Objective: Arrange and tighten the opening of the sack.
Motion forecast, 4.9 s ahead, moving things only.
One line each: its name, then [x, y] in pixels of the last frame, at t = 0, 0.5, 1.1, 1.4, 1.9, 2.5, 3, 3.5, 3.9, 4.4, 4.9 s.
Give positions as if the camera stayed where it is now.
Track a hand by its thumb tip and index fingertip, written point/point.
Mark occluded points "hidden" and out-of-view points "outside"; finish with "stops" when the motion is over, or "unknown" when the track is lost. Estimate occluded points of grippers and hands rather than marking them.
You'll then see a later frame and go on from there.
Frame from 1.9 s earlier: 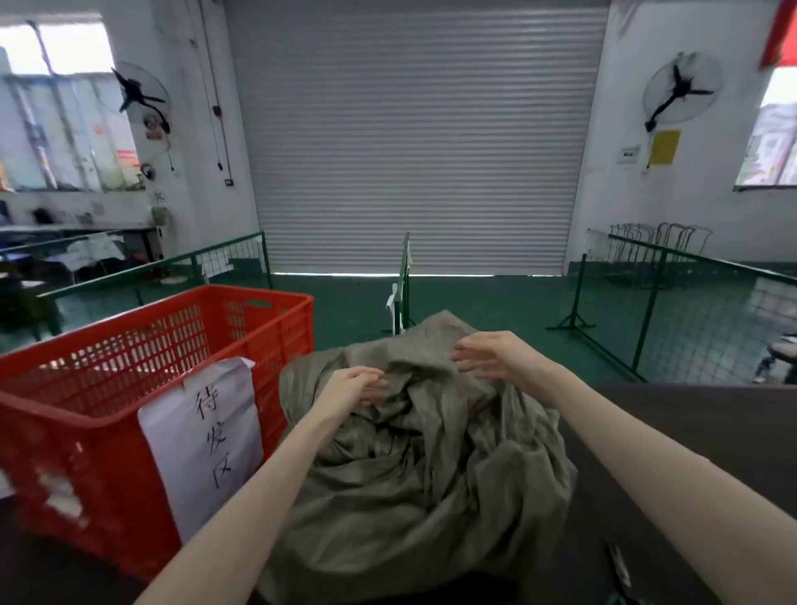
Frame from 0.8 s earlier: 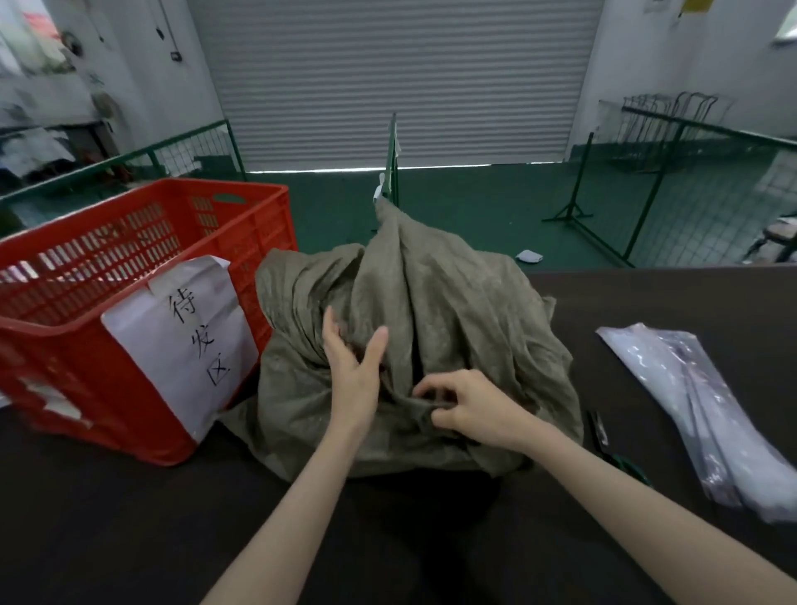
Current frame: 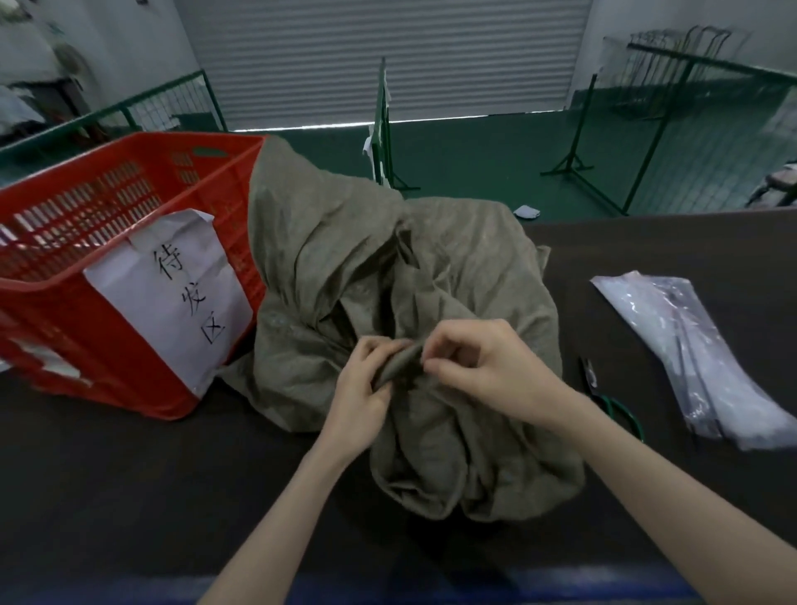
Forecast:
olive green woven sack: [405, 331] [407, 342] [418, 362] [426, 374] [415, 377] [411, 368] [413, 360] [408, 359] [414, 361] [409, 361] [401, 364]
left hand: [389, 387]/[416, 343] [397, 445]/[421, 453] [365, 385]/[385, 376] [442, 385]/[437, 325] [416, 430]/[435, 416] [400, 371]/[398, 378] [360, 376]/[361, 364] [393, 363]/[401, 375] [388, 383]/[388, 376] [417, 387]/[417, 369] [403, 425]/[417, 380]
right hand: [427, 362]/[423, 364] [409, 332]/[392, 258] [500, 364]/[511, 357] [468, 428]/[477, 416] [447, 383]/[446, 371] [376, 508]/[364, 478] [419, 419]/[429, 391] [360, 457]/[343, 419] [420, 398]/[419, 408] [422, 398]/[420, 376] [442, 366]/[421, 360]

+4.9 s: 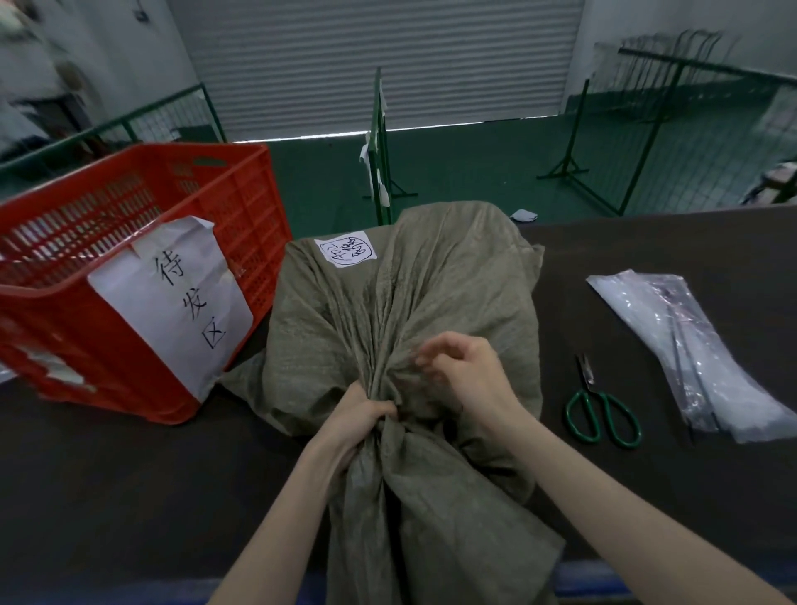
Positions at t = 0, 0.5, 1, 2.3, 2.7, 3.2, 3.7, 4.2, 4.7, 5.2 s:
olive green woven sack: [398, 362] [409, 356] [404, 353] [409, 352] [417, 346] [416, 353] [425, 352] [418, 349] [414, 354] [407, 362]
left hand: [402, 422]/[415, 378] [417, 383]/[438, 393] [423, 385]/[433, 369] [446, 386]/[427, 377] [435, 373]/[422, 356] [436, 371]/[424, 351] [435, 368]/[422, 356] [431, 373]/[415, 360] [441, 377]/[410, 370] [437, 380]/[397, 402]
right hand: [438, 363]/[417, 357] [409, 447]/[412, 410] [418, 458]/[392, 422] [440, 453]/[440, 419] [452, 470]/[472, 446] [472, 476]/[500, 529] [511, 490]/[583, 546] [503, 408]/[518, 400] [455, 439]/[459, 399] [455, 439]/[455, 408]

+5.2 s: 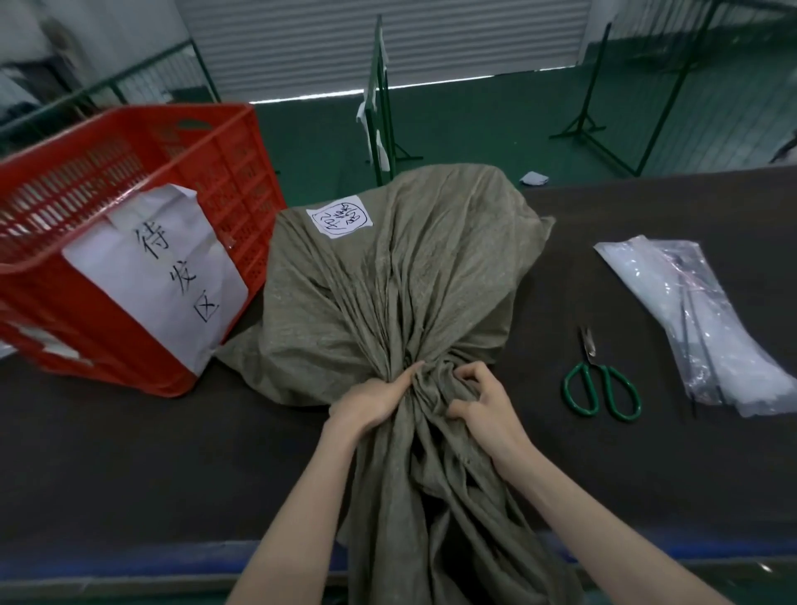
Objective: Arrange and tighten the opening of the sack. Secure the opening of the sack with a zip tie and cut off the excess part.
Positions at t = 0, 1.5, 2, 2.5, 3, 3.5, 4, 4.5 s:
black zip tie: hidden hidden hidden hidden hidden hidden [694, 381] [658, 372]
left hand: [428, 355]/[391, 375] [399, 448]/[401, 464] [367, 417]/[388, 412] [429, 358]/[451, 363] [443, 371]/[445, 364] [449, 385]/[450, 368] [447, 370]/[440, 347] [446, 372]/[437, 351]
right hand: [446, 414]/[447, 383] [387, 378]/[393, 361] [395, 376]/[396, 356] [414, 400]/[445, 376] [464, 408]/[454, 408] [593, 377]/[587, 373] [682, 412]/[705, 416] [629, 403]/[618, 413]

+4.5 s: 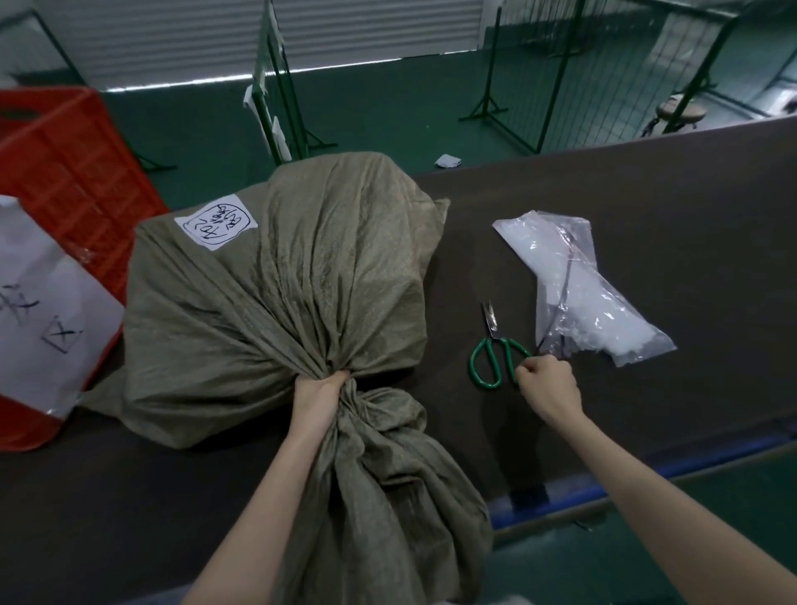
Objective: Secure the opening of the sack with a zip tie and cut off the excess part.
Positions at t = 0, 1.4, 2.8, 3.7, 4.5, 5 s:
black zip tie: [543, 339] [410, 401] [355, 376] [236, 408] [247, 295] [299, 287]
clear bag of black zip ties: [567, 287] [551, 282] stops
left hand: [346, 370]/[338, 349] [343, 384]/[339, 365] [254, 400]/[287, 387] [164, 419]/[166, 423] [247, 300]/[258, 308] [287, 291]/[297, 299]
right hand: [521, 372]/[514, 383] [396, 389]/[371, 394] [343, 395]/[346, 391] [393, 390]/[394, 392] [360, 307]/[354, 306] [339, 265]/[319, 247]

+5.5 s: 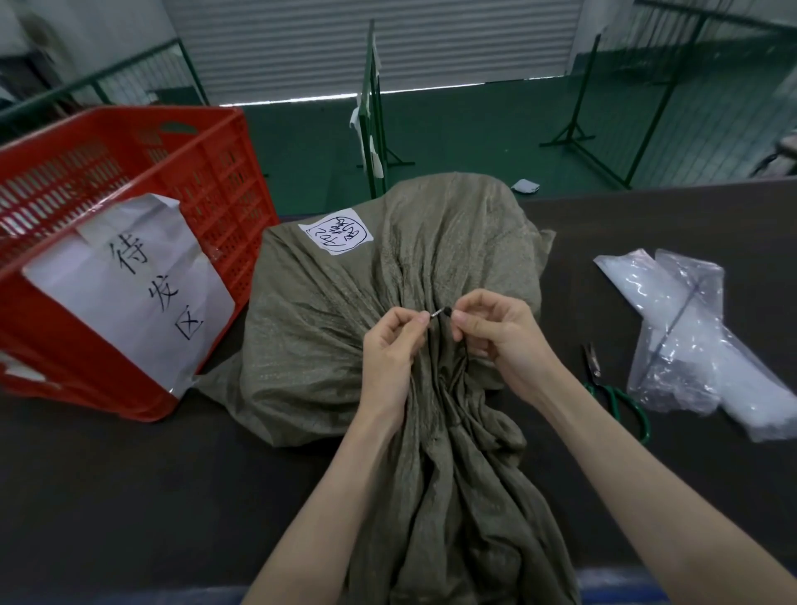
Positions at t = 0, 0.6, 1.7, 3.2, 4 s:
black zip tie: [440, 313] [445, 320] [445, 328] [442, 323] [427, 359]
left hand: [424, 316]/[428, 330] [426, 322]/[429, 335] [432, 324]/[432, 329] [423, 356]/[415, 354] [417, 377]/[405, 375]
right hand: [450, 313]/[457, 316] [455, 323]/[460, 321] [436, 340]/[458, 330] [500, 224]/[500, 259] [673, 28]/[672, 76]

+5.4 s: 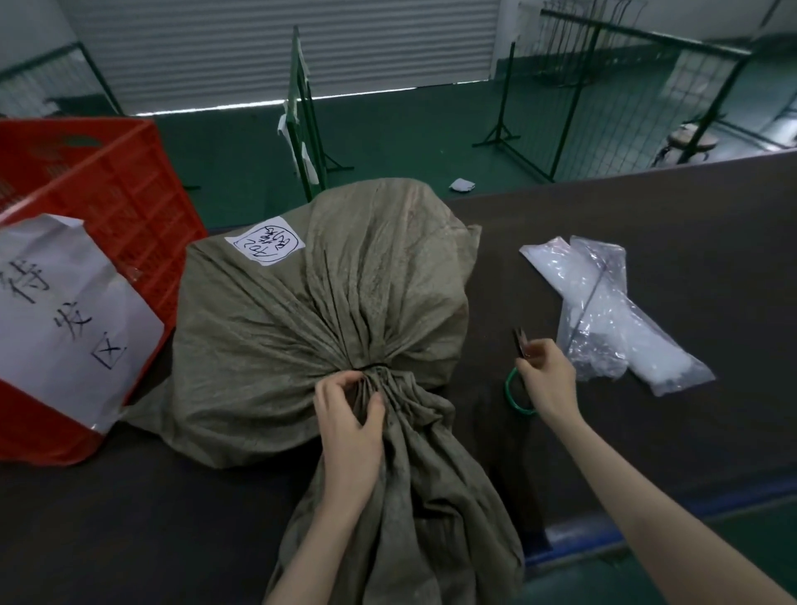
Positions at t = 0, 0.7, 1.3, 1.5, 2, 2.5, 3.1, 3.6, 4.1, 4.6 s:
black zip tie: [371, 368] [368, 368] [364, 364] [353, 363] [323, 366] [297, 364] [287, 372] [288, 391] [294, 395] [293, 397]
green-handled scissors: [523, 368] [524, 379] [512, 362] [496, 343] [388, 399] [385, 433] [370, 415] [380, 412] [382, 407] [384, 404]
left hand: [376, 395]/[361, 378] [367, 384]/[358, 375] [342, 345]/[362, 353] [323, 337]/[352, 354] [282, 344]/[315, 355] [243, 343]/[282, 352] [233, 367]/[272, 369] [235, 391]/[274, 393] [243, 390]/[279, 398] [241, 392]/[279, 398]
right hand: [518, 363]/[522, 352] [526, 412]/[548, 388] [504, 387]/[510, 352] [481, 376]/[488, 328] [380, 410]/[365, 388] [386, 406]/[348, 452] [374, 387]/[339, 430] [381, 393]/[346, 426] [380, 392]/[349, 422] [389, 393]/[354, 417]

